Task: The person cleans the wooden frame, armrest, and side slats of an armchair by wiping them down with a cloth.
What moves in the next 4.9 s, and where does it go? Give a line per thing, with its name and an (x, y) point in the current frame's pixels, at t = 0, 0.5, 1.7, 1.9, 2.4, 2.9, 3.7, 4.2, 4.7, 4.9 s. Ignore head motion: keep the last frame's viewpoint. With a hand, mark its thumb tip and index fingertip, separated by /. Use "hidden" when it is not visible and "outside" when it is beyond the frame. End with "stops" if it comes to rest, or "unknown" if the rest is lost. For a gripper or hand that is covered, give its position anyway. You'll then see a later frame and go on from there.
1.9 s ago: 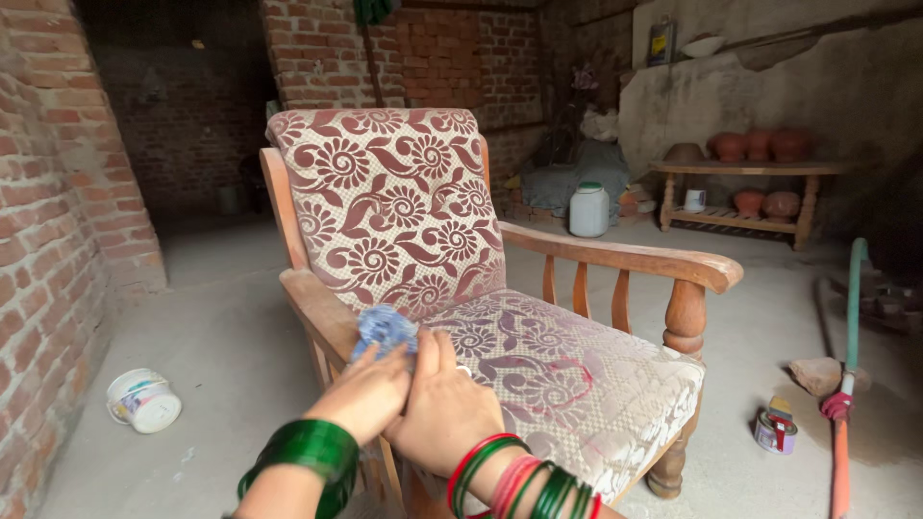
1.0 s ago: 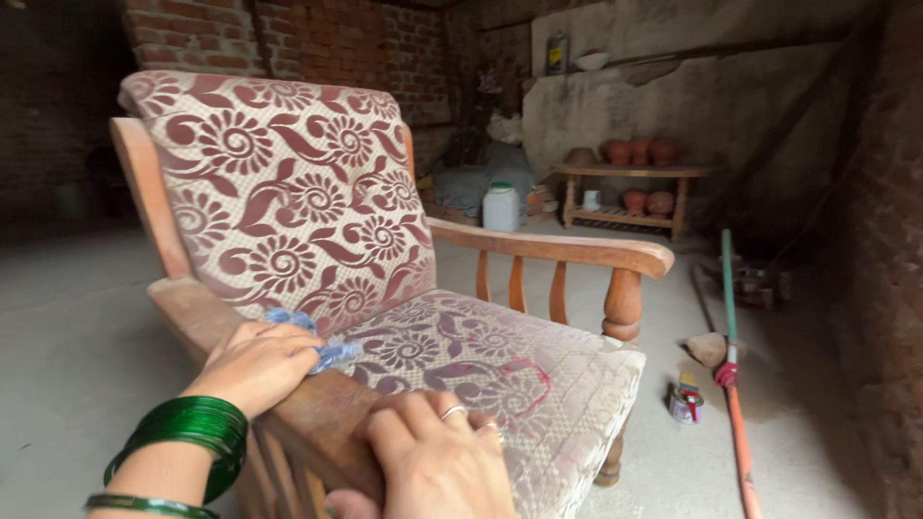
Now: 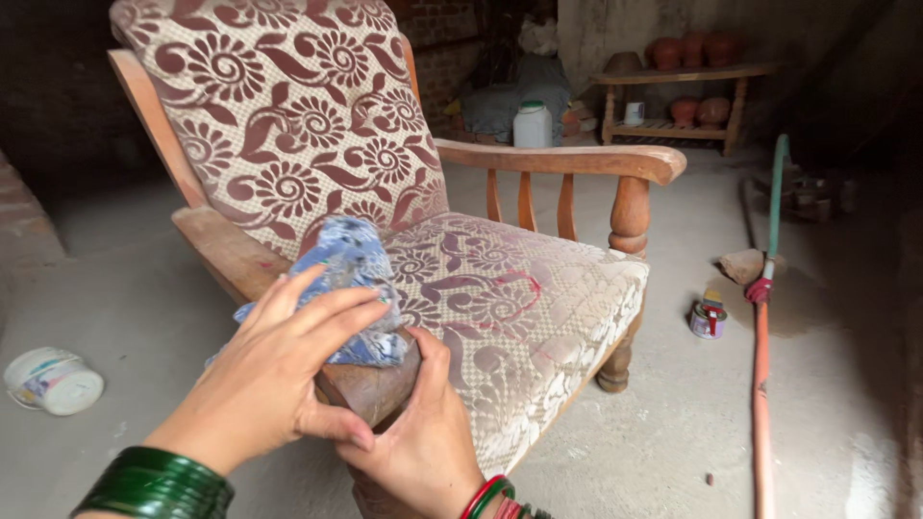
blue patterned cloth: (343, 296) (379, 277) (384, 238) (313, 237) (392, 229) (217, 224) (27, 96) (97, 208) (70, 117) (102, 174)
wooden armchair with floral cushions: (397, 259) (393, 245) (361, 252) (367, 237) stops
left hand: (370, 454)/(378, 307) (415, 409)/(414, 277) (418, 256)/(428, 240) (352, 247)/(355, 236) (431, 255)/(441, 243) (228, 237)/(239, 227) (87, 105)/(87, 63) (144, 223)/(149, 192) (124, 124)/(119, 92) (153, 184)/(158, 149)
right hand: (339, 433)/(419, 327) (381, 404)/(448, 299) (542, 219)/(546, 204) (480, 213)/(503, 231) (428, 185)/(440, 190) (255, 216)/(308, 239) (217, 242)/(267, 225) (215, 251)/(268, 235) (207, 256)/(252, 235) (209, 244)/(263, 230)

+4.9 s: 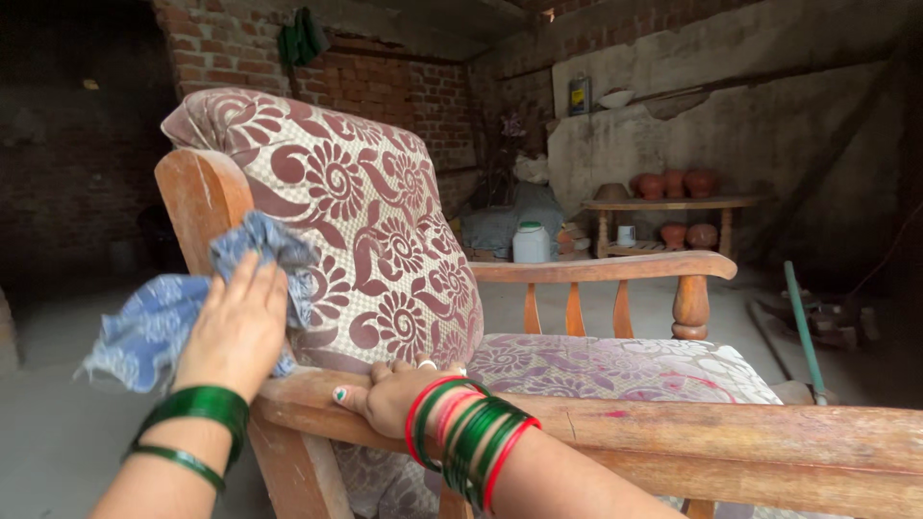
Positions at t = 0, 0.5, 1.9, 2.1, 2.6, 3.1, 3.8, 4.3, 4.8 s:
blue patterned cloth: (209, 296) (251, 362) (297, 382) (312, 417) (336, 414) (567, 455) outside (532, 443) (651, 435)
left hand: (266, 308)/(277, 265) (276, 362)/(283, 362) (303, 403)/(308, 386) (297, 411)/(322, 383) (366, 425)/(373, 392) (637, 477)/(625, 431) outside (557, 477)/(555, 407) (708, 504)/(750, 446)
right hand: (335, 388)/(378, 362) (341, 365)/(371, 357) (320, 417)/(342, 384) (333, 360)/(362, 331) (384, 334)/(386, 331) (675, 352)/(634, 361) outside/(901, 344) outside/(849, 345) (699, 338)/(657, 350)

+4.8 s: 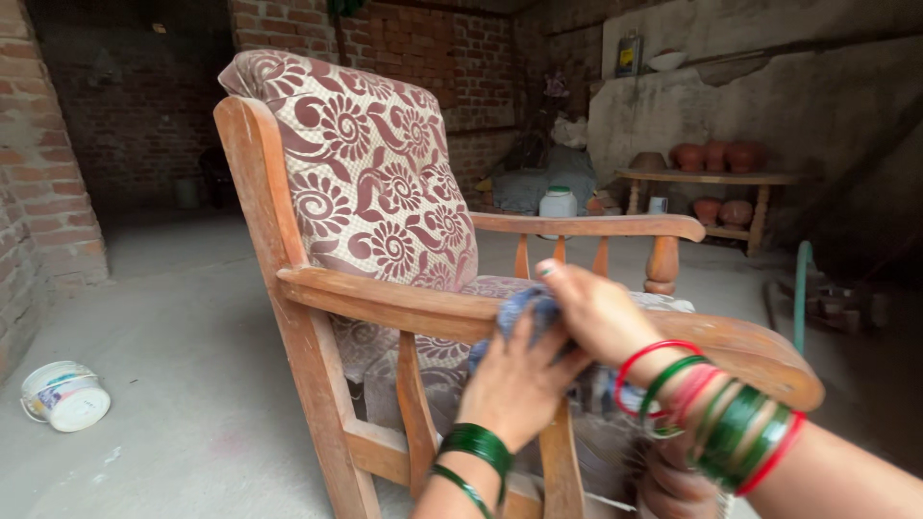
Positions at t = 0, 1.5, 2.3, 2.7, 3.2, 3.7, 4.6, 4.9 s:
blue patterned cloth: (531, 329) (357, 362) (407, 364) (415, 437) (484, 387) (454, 408) (481, 486) (533, 419)
left hand: (559, 376)/(594, 341) (379, 375)/(359, 345) (426, 364)/(397, 349) (437, 417)/(396, 421) (496, 396)/(466, 366) (499, 358)/(454, 345) (492, 481)/(450, 466) (517, 440)/(507, 404)
right hand: (558, 259)/(548, 275) (365, 277)/(383, 287) (425, 346)/(466, 318) (434, 335)/(470, 319) (541, 336)/(570, 328) (542, 352)/(576, 327) (550, 355)/(571, 331) (644, 397)/(646, 356)

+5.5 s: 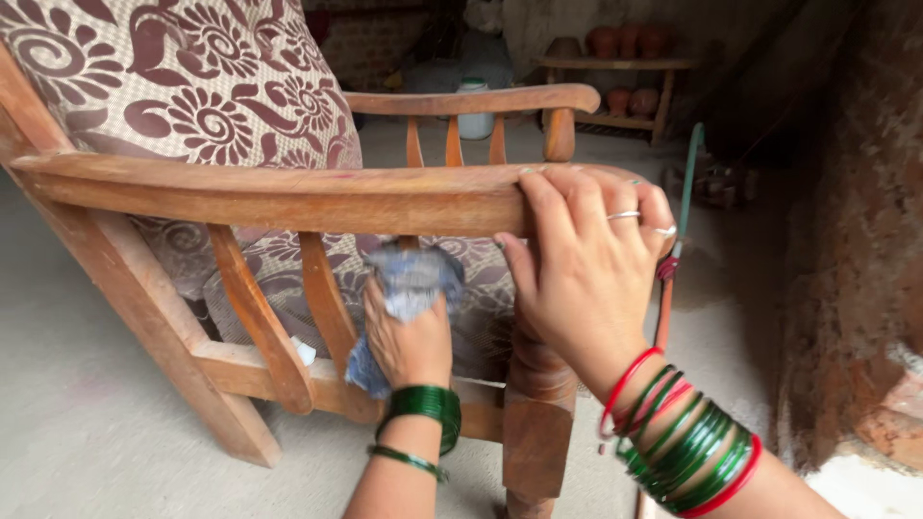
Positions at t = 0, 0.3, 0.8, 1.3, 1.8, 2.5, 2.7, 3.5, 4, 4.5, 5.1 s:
blue patterned cloth: (407, 296) (427, 395) (466, 366) (466, 410) (488, 433) (440, 420) (458, 447) (433, 443) (453, 396) (430, 367) (440, 397)
left hand: (429, 290)/(368, 277) (457, 422)/(414, 407) (450, 393)/(453, 351) (477, 433)/(461, 405) (482, 418)/(480, 414) (475, 389)/(483, 362) (477, 408)/(480, 397) (416, 415)/(410, 383) (344, 335)/(362, 289) (360, 356)/(369, 347) (392, 410)/(402, 372)
right hand: (502, 234)/(533, 175) (498, 238)/(532, 174) (500, 243)/(532, 168) (503, 246)/(532, 178) (500, 245)/(530, 165) (508, 249)/(531, 175) (510, 246)/(533, 173) (443, 418)/(448, 369) (459, 320)/(447, 266) (452, 381)/(449, 332) (454, 421)/(453, 366)

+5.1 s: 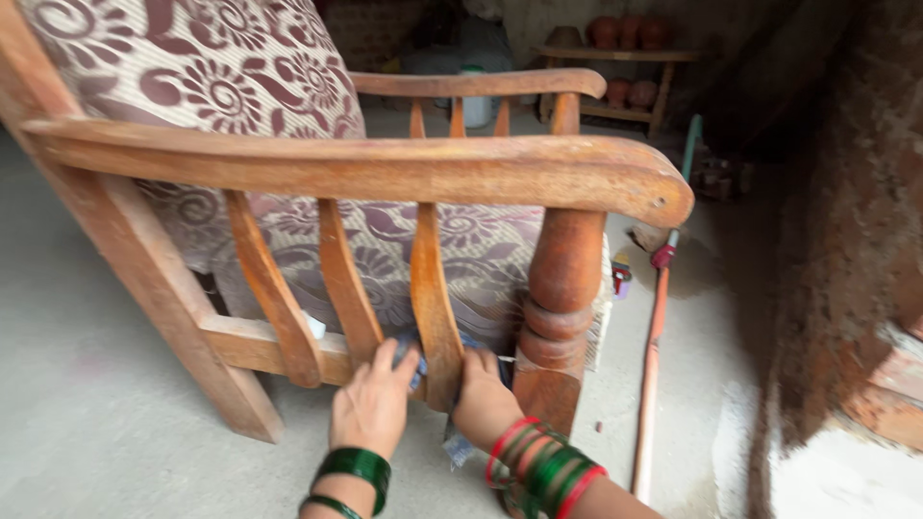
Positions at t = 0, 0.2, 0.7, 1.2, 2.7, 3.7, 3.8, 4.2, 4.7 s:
blue patterned cloth: (450, 372) (467, 355) (414, 372) (470, 399) (468, 340) (377, 405) (382, 379) (387, 404) (414, 397)
left hand: (404, 384)/(414, 347) (409, 348)/(420, 341) (391, 417)/(402, 390) (399, 333)/(409, 335) (413, 382)/(419, 361) (359, 348)/(380, 336) (360, 346)/(372, 317) (308, 349)/(324, 310) (323, 340)/(329, 342)
right hand: (463, 395)/(462, 343) (472, 407)/(477, 372) (460, 373)/(453, 347) (484, 441)/(485, 391) (454, 387)/(451, 379) (379, 433)/(370, 382) (384, 398)/(385, 338) (388, 351)/(395, 311) (353, 424)/(371, 357)

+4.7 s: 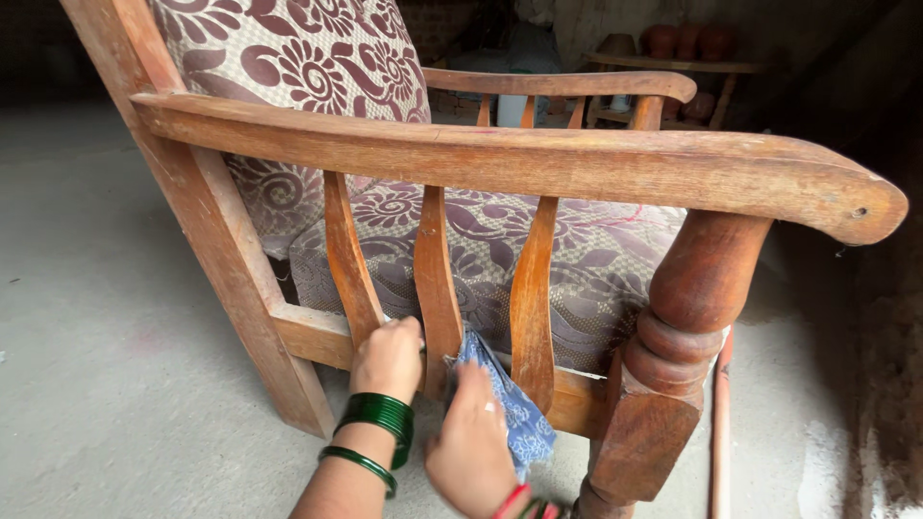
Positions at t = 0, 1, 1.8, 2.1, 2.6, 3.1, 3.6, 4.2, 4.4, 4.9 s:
blue patterned cloth: (505, 404) (498, 375) (518, 401) (471, 509) (387, 212) (444, 374) (433, 286) (451, 469) (420, 447) (433, 446)
left hand: (409, 336)/(413, 338) (407, 351)/(418, 334) (411, 329)/(416, 293) (399, 415)/(426, 370) (381, 229)/(365, 167) (425, 415)/(416, 383) (405, 330)/(407, 295) (410, 437)/(409, 428) (376, 389)/(387, 353) (410, 378)/(397, 339)
right hand: (441, 426)/(468, 358) (491, 416)/(499, 389) (503, 467)/(518, 454) (510, 504)/(516, 498) (428, 230)/(405, 184) (439, 431)/(428, 391) (455, 356)/(445, 312) (461, 454)/(468, 437) (444, 431)/(440, 409) (447, 446)/(439, 412)

